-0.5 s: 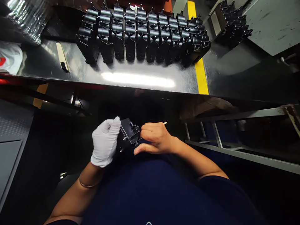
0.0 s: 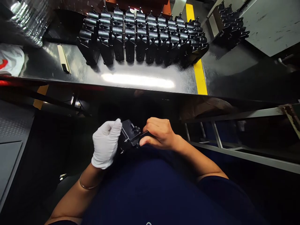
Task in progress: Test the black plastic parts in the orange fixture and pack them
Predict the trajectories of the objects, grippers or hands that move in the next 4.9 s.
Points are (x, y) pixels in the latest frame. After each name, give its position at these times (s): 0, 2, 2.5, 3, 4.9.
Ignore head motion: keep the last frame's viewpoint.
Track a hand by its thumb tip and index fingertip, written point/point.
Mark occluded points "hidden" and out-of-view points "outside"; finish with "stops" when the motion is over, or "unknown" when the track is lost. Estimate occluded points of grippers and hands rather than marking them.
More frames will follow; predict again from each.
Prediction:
red air blow gun: (3, 64) hidden hidden (141, 135) (119, 48)
slim white utility knife: (146, 132) (172, 109) (171, 135) (164, 137) (187, 105)
black plastic part: (129, 136) (88, 41) stops
right hand: (137, 147)/(147, 137) (169, 108)/(170, 113) (165, 122)/(165, 127) (167, 124)/(166, 126) (196, 97)/(192, 107)

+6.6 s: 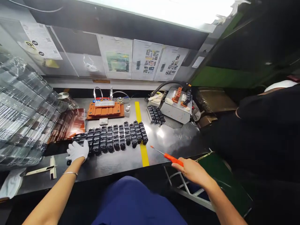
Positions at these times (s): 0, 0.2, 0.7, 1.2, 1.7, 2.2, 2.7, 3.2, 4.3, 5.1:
red air blow gun: (173, 160) (147, 159) (140, 137) (152, 139) (171, 145) (169, 133) (155, 140) (131, 137) (129, 109) (169, 156)
left hand: (85, 139)/(75, 142) (91, 139)/(83, 140) (80, 124)/(72, 125) (108, 120)/(105, 117) (147, 136)/(148, 133) (146, 138)/(146, 133) (118, 137)/(113, 132) (89, 134)/(81, 131) (87, 130)/(80, 129) (121, 125)/(117, 121)
right hand: (172, 164)/(179, 168) (147, 163)/(154, 171) (138, 138)/(145, 146) (150, 138)/(158, 149) (171, 144)/(177, 153) (169, 131)/(175, 139) (155, 136)/(162, 147) (129, 136)/(138, 144) (124, 110)/(133, 117) (168, 156)/(175, 169)

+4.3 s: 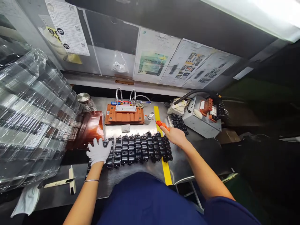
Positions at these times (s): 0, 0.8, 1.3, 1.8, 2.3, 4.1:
red air blow gun: (162, 126) (209, 190) (213, 186) (204, 207) outside outside
black plastic part: (167, 149) (167, 149) (166, 154) (154, 204) outside (187, 157)
black plastic part: (161, 146) (161, 146) (161, 146) (161, 146) (161, 146) outside
left hand: (109, 142)/(100, 139) (148, 141)/(142, 135) (176, 169)/(173, 163) (159, 197)/(156, 194) outside outside
right hand: (159, 128)/(165, 135) (211, 192)/(217, 207) (217, 189)/(216, 199) (207, 210)/(214, 223) outside outside

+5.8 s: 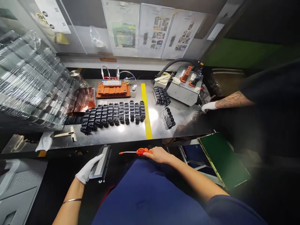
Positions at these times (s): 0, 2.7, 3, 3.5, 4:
red air blow gun: (143, 152) (111, 167) (110, 169) (119, 153) (150, 149)
black plastic part: (101, 163) (161, 120) stops
black plastic part: (142, 111) (79, 167) (85, 164) (94, 163) (111, 154)
left hand: (102, 155)/(105, 155) (72, 161)/(76, 160) (82, 158)/(80, 158) (93, 160)/(92, 156) (112, 145)/(114, 146)
right hand: (142, 153)/(152, 160) (107, 173)/(120, 169) (107, 175)/(120, 170) (115, 158)/(126, 157) (149, 152)/(155, 158)

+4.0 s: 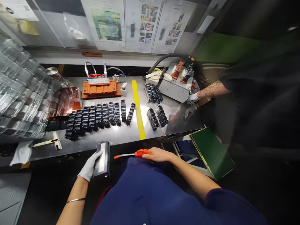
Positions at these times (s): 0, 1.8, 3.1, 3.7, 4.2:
red air blow gun: (142, 153) (110, 160) (108, 157) (152, 133) (158, 137)
black plastic part: (102, 159) (149, 122) stops
black plastic part: (131, 114) (80, 176) (83, 170) (125, 133) (139, 119)
left hand: (102, 151)/(105, 150) (74, 169)/(80, 169) (78, 167)/(78, 164) (126, 137)/(123, 130) unknown
right hand: (141, 156)/(148, 162) (107, 169)/(120, 167) (104, 164)/(116, 161) (148, 135)/(148, 141) (156, 138)/(158, 142)

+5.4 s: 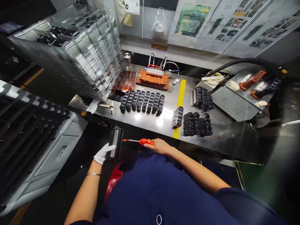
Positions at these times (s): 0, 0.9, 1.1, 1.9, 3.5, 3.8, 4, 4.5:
red air blow gun: (146, 142) (146, 147) (147, 147) (173, 137) (155, 144) (146, 146) (144, 144) (141, 146)
black plastic part: (116, 143) (122, 134) (123, 135) (139, 135) (171, 117) stops
black plastic part: (161, 105) (161, 105) (161, 105) (161, 105) hidden hidden (115, 136) (117, 135)
left hand: (116, 146)/(117, 143) (123, 130)/(118, 124) (125, 131)/(120, 125) (145, 131)/(141, 125) unknown
right hand: (143, 146)/(151, 150) (143, 150)/(151, 151) (144, 150)/(152, 152) (172, 137)/(172, 144) (153, 148)/(159, 152) (143, 148)/(151, 151) (140, 147)/(148, 150) (138, 150)/(146, 151)

